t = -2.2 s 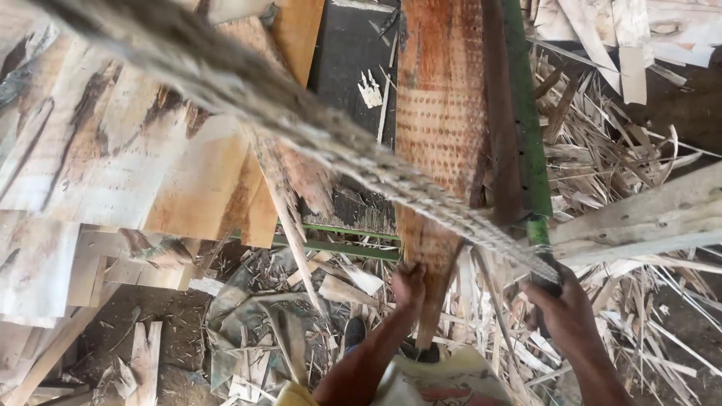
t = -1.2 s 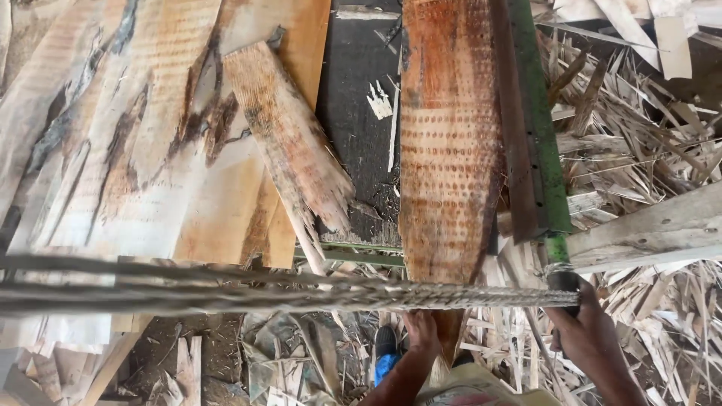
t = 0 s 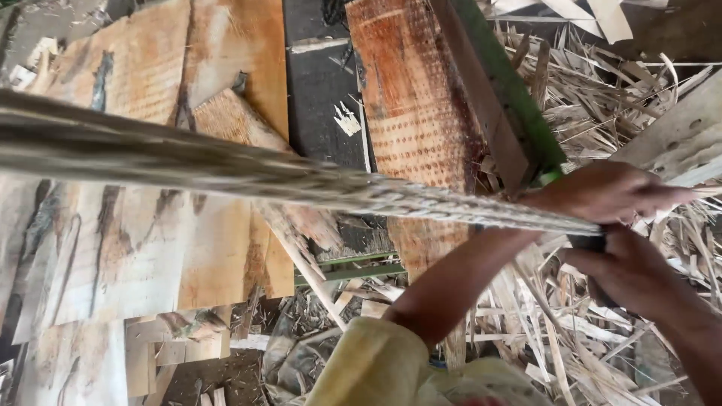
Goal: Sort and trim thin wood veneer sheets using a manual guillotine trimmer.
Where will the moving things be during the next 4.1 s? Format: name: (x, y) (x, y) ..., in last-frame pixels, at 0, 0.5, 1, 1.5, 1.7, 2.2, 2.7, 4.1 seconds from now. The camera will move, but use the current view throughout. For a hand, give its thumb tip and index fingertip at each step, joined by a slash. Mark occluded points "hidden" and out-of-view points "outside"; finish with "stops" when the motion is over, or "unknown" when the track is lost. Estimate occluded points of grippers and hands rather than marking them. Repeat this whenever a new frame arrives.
reddish dotted veneer sheet: (415, 141) (415, 141) (408, 152) (418, 144) (420, 140) (413, 143) (415, 154) (402, 150)
green guillotine blade arm with black handle: (513, 113) (482, 146) (485, 142) (494, 143) (498, 132) (501, 129) (495, 151) (506, 134)
left hand: (653, 207)/(664, 170) (565, 236)/(570, 232) (445, 288)/(444, 286) (431, 282)/(428, 282) (420, 273)/(415, 273) (409, 264)/(409, 265) (409, 248)/(412, 249) (400, 241)/(394, 233)
right hand: (566, 260)/(577, 251) (511, 280)/(518, 271) (512, 282)/(526, 251) (525, 272)/(548, 252) (528, 271)/(549, 254) (529, 272)/(541, 250) (524, 286)/(540, 261) (547, 261)/(550, 246)

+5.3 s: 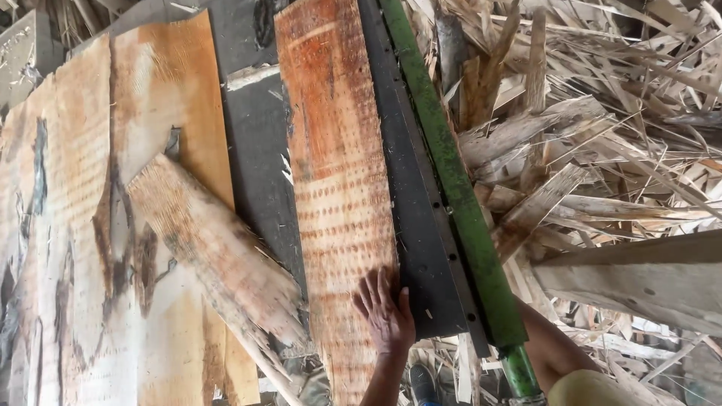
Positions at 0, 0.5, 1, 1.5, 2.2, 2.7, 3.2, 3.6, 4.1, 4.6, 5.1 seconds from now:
reddish dotted veneer sheet: (342, 197) (343, 203) (328, 218) (320, 240) (323, 253) (348, 249) (408, 265) (371, 260) (249, 306) (271, 314) (247, 335)
green guillotine blade arm with black handle: (457, 209) (457, 209) (457, 209) (457, 209) (457, 209) (457, 209) (457, 209) (457, 209) (457, 209) (476, 225) (469, 237)
narrow tapered veneer strip: hidden hidden (462, 140) (344, 296) outside outside stops
left hand: (404, 288)/(380, 267) (405, 290)/(379, 270) (397, 302)/(370, 282) (404, 341)/(378, 310) (346, 394)/(347, 381) (412, 396)/(405, 380) (370, 265)/(384, 265) (343, 291)/(340, 284) (286, 303)/(286, 304) (350, 308)/(347, 308) (286, 346)/(288, 345)
right hand: (470, 230)/(478, 219) (446, 213)/(456, 203) (487, 196)/(496, 189) (547, 259)/(552, 243) outside/(575, 374) outside unknown

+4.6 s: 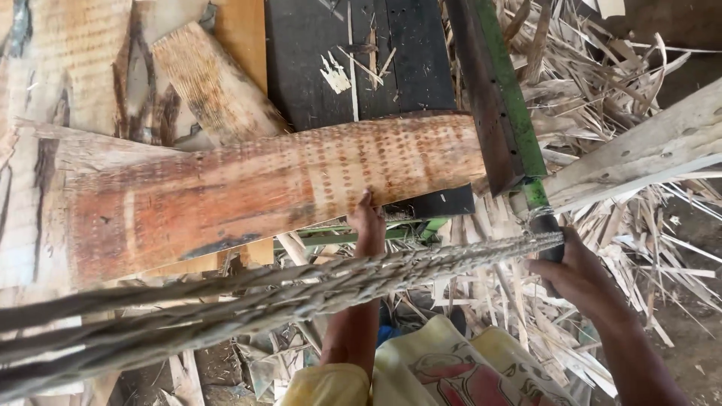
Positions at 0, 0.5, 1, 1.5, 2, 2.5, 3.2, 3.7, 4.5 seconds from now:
reddish dotted veneer sheet: (293, 184) (282, 183) (272, 135) (275, 141) (275, 148) (280, 140) (276, 195) (273, 234) (202, 118)
green guillotine blade arm with black handle: (502, 107) (496, 114) (496, 113) (485, 119) (487, 120) (481, 121) stops
left hand: (365, 192)/(361, 193) (315, 200)/(315, 201) (298, 151)/(299, 153) (307, 153)/(308, 158) (307, 159)/(309, 161) (310, 153)/(312, 158) (281, 213)/(287, 214) (260, 260)/(264, 254) (211, 174)/(210, 168)
right hand: (525, 261)/(539, 231) (516, 264)/(532, 230) (525, 259)/(538, 234) (519, 263)/(532, 247) (521, 265)/(537, 243) (502, 274)/(523, 248) (543, 249)/(525, 238) (445, 287)/(454, 245) (381, 307)/(389, 266)

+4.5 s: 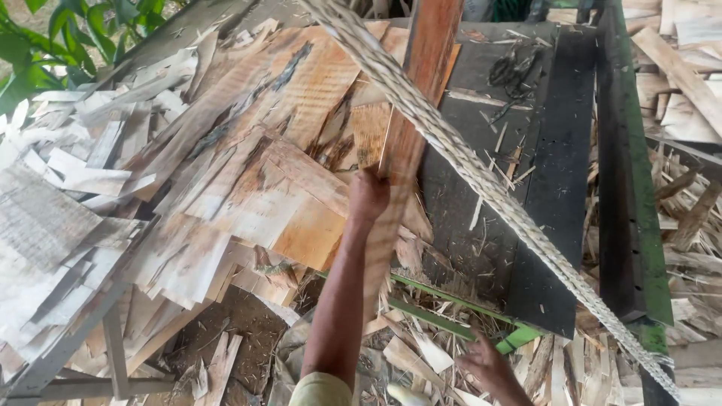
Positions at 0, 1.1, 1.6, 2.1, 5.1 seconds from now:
reddish dotted veneer sheet: (404, 141) (372, 236) (376, 232) (491, 229) (504, 237)
left hand: (388, 179)/(388, 175) (403, 291)/(404, 294) (401, 320)/(403, 314) (447, 329)/(453, 323) (483, 263)/(455, 237)
right hand: (456, 356)/(474, 327) (495, 327)/(499, 320) (520, 367)/(525, 355) (542, 373)/(534, 374) unknown

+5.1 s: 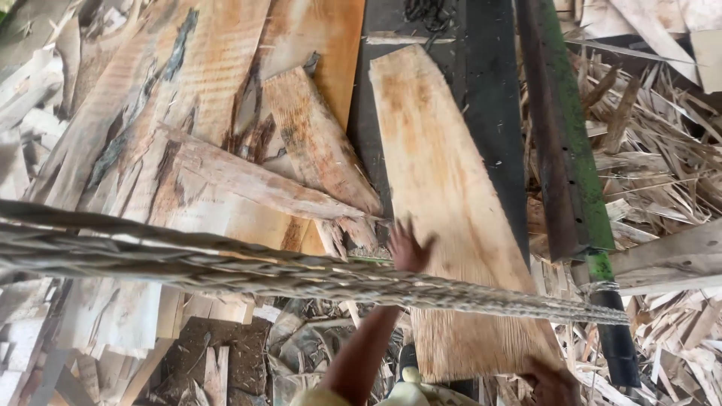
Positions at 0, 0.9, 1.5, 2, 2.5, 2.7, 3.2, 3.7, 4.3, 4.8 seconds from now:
reddish dotted veneer sheet: (446, 197) (451, 173) (445, 171) (448, 176) (453, 194) (443, 209) (325, 265) (279, 190) (443, 188) (488, 186)
left hand: (431, 229)/(399, 208) (420, 275)/(423, 269) (417, 279)/(414, 264) (409, 297)/(406, 272) (400, 314)/(397, 278) (361, 327)/(368, 301) (195, 383)/(144, 397) (327, 290)/(328, 310) (411, 286)/(409, 275) (422, 288)/(432, 280)

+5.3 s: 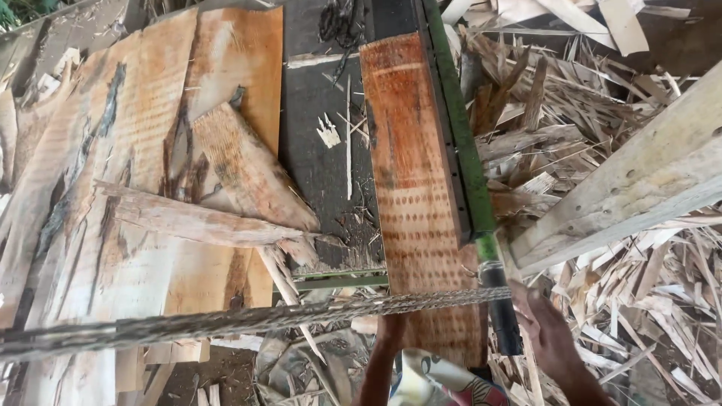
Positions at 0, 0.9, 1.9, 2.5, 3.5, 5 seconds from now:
reddish dotted veneer sheet: (415, 186) (385, 181) (390, 179) (391, 176) (410, 166) (410, 166)
left hand: (410, 305)/(407, 299) (389, 278)/(384, 268) (399, 282)/(390, 273) (404, 279)/(398, 268) (574, 298)/(546, 282) (516, 249)/(501, 252)
right hand: (528, 299)/(505, 291) (461, 327)/(481, 281) (469, 333)/(496, 286) (474, 333)/(498, 287) (511, 321)/(522, 315) (490, 310)/(501, 298)

